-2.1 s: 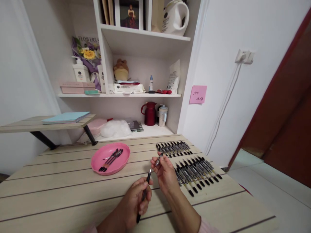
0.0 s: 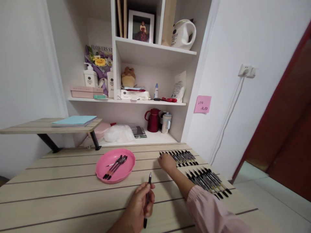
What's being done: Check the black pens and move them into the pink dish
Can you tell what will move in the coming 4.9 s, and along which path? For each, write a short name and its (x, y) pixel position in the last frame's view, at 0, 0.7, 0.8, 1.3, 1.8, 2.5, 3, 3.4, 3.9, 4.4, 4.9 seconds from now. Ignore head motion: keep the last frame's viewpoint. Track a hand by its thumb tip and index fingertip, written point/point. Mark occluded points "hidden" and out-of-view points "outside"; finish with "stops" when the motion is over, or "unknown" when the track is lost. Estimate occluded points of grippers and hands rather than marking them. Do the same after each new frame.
black gel pen: (148, 199) (151, 200) (151, 200) (150, 201) (150, 199) (149, 199) (146, 199) (142, 196) (134, 188) stops
left hand: (151, 184)/(154, 188) (151, 184)/(153, 190) (151, 183)/(154, 190) (151, 183)/(153, 190) (150, 183)/(153, 189) (149, 184)/(153, 188) (149, 183)/(151, 186) (144, 180)/(147, 182) (134, 175)/(137, 175) (136, 175)/(138, 175) (137, 175)/(139, 176)
right hand: (159, 159)/(160, 161) (150, 170)/(151, 180) (151, 171)/(149, 179) (150, 172)/(149, 180) (153, 170)/(148, 177) (157, 168)/(157, 172) (157, 181)/(158, 181) (153, 180)/(151, 181) (147, 179)/(145, 177) (158, 172)/(152, 171) (163, 169)/(163, 170)

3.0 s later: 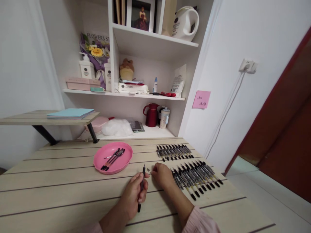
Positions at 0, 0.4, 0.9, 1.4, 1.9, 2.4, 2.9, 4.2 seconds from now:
black gel pen: (142, 188) (138, 184) (130, 177) (131, 178) (132, 178) (132, 178) (133, 177) (158, 154)
left hand: (145, 174)/(147, 177) (140, 170)/(144, 173) (131, 166)/(133, 166) (132, 166)/(135, 167) (133, 166)/(136, 167) (134, 166)/(137, 168) (134, 166)/(136, 166) (138, 167)/(141, 166)
right hand: (154, 172)/(154, 172) (149, 171)/(148, 173) (144, 170)/(141, 169) (154, 164)/(149, 163) (160, 162)/(159, 162) (161, 160)/(162, 159) (154, 163)/(156, 166) (161, 161)/(162, 159)

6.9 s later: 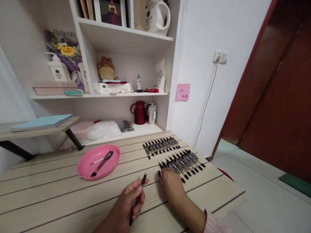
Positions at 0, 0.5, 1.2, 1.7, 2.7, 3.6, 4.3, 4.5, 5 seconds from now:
black gel pen: (138, 197) (138, 199) (137, 206) (138, 207) (137, 204) (138, 204) (138, 203) (138, 202) (139, 194)
left hand: (143, 187)/(147, 182) (144, 189)/(148, 184) (147, 190)/(149, 194) (147, 191)/(149, 193) (146, 191)/(150, 191) (146, 191)/(151, 191) (146, 192)/(151, 192) (146, 191)/(151, 192) (142, 187)/(139, 185)
right hand: (162, 178)/(163, 177) (162, 176)/(162, 178) (150, 176)/(148, 182) (150, 175)/(149, 180) (166, 182)/(166, 185) (170, 196)/(169, 199) (171, 186)/(171, 189) (171, 185)/(171, 187) (149, 216)/(148, 216)

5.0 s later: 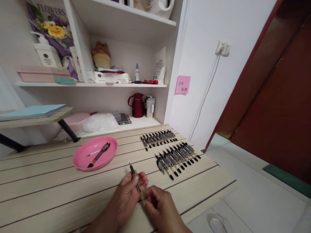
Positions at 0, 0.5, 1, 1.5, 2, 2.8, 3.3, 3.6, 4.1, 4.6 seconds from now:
black gel pen: (138, 184) (152, 172) (158, 168) stops
black gel pen: (99, 155) (99, 155) (99, 155) (99, 155) (101, 151) (153, 188) (152, 192) (141, 192) (127, 180) (123, 178)
clear and black pen cap: hidden hidden hidden hidden (105, 149) (157, 174) (162, 174) (166, 149) (139, 140) (140, 140)
left hand: (139, 177)/(137, 175) (138, 175)/(139, 168) (140, 175)/(143, 171) (139, 172)/(138, 168) (102, 159)/(100, 159) (153, 190)/(151, 196) unknown
right hand: (146, 204)/(145, 204) (162, 188)/(159, 191) (165, 180)/(165, 182) (160, 186)/(161, 189) (155, 198)/(154, 203) (151, 178)/(152, 185) (157, 177)/(154, 181) (160, 150)/(157, 151) (142, 144)/(141, 142) (144, 139)/(143, 138)

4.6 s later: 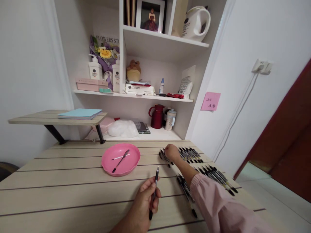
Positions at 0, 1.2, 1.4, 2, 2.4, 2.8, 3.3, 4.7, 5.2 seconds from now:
right hand: (167, 152)/(165, 151) (152, 162)/(155, 171) (154, 166)/(157, 174) (158, 168)/(158, 174) (158, 169)/(157, 175) (159, 168)/(156, 173) (159, 168)/(156, 173) (168, 172)/(165, 171) (167, 170)/(165, 170)

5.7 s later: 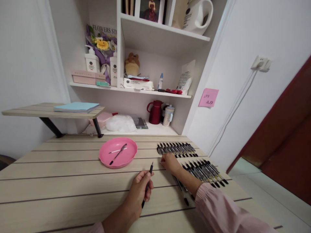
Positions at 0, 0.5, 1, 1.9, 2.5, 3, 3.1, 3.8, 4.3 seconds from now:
black gel pen: (148, 184) (148, 185) (143, 181) (157, 151) stops
black gel pen: (119, 154) (119, 154) (119, 154) (119, 154) (119, 154) (120, 151) (120, 150) (168, 194) (161, 205)
clear and black pen cap: (124, 147) (124, 147) (124, 147) (124, 147) (124, 147) (124, 146) (124, 146) (175, 180) (185, 178)
left hand: (151, 173)/(153, 175) (151, 173)/(153, 175) (146, 170)/(146, 172) (140, 166)/(146, 166) (143, 167)/(147, 166) (119, 155)/(118, 154) (117, 156)/(117, 153) (175, 207)/(169, 203) (174, 200)/(174, 197)
right hand: (164, 163)/(162, 163) (163, 156)/(162, 156) (158, 167)/(158, 170) (161, 159)/(161, 158) (159, 164)/(159, 163) (151, 214)/(149, 210) (151, 214)/(148, 209) (176, 182)/(171, 187) (199, 175)/(185, 172)

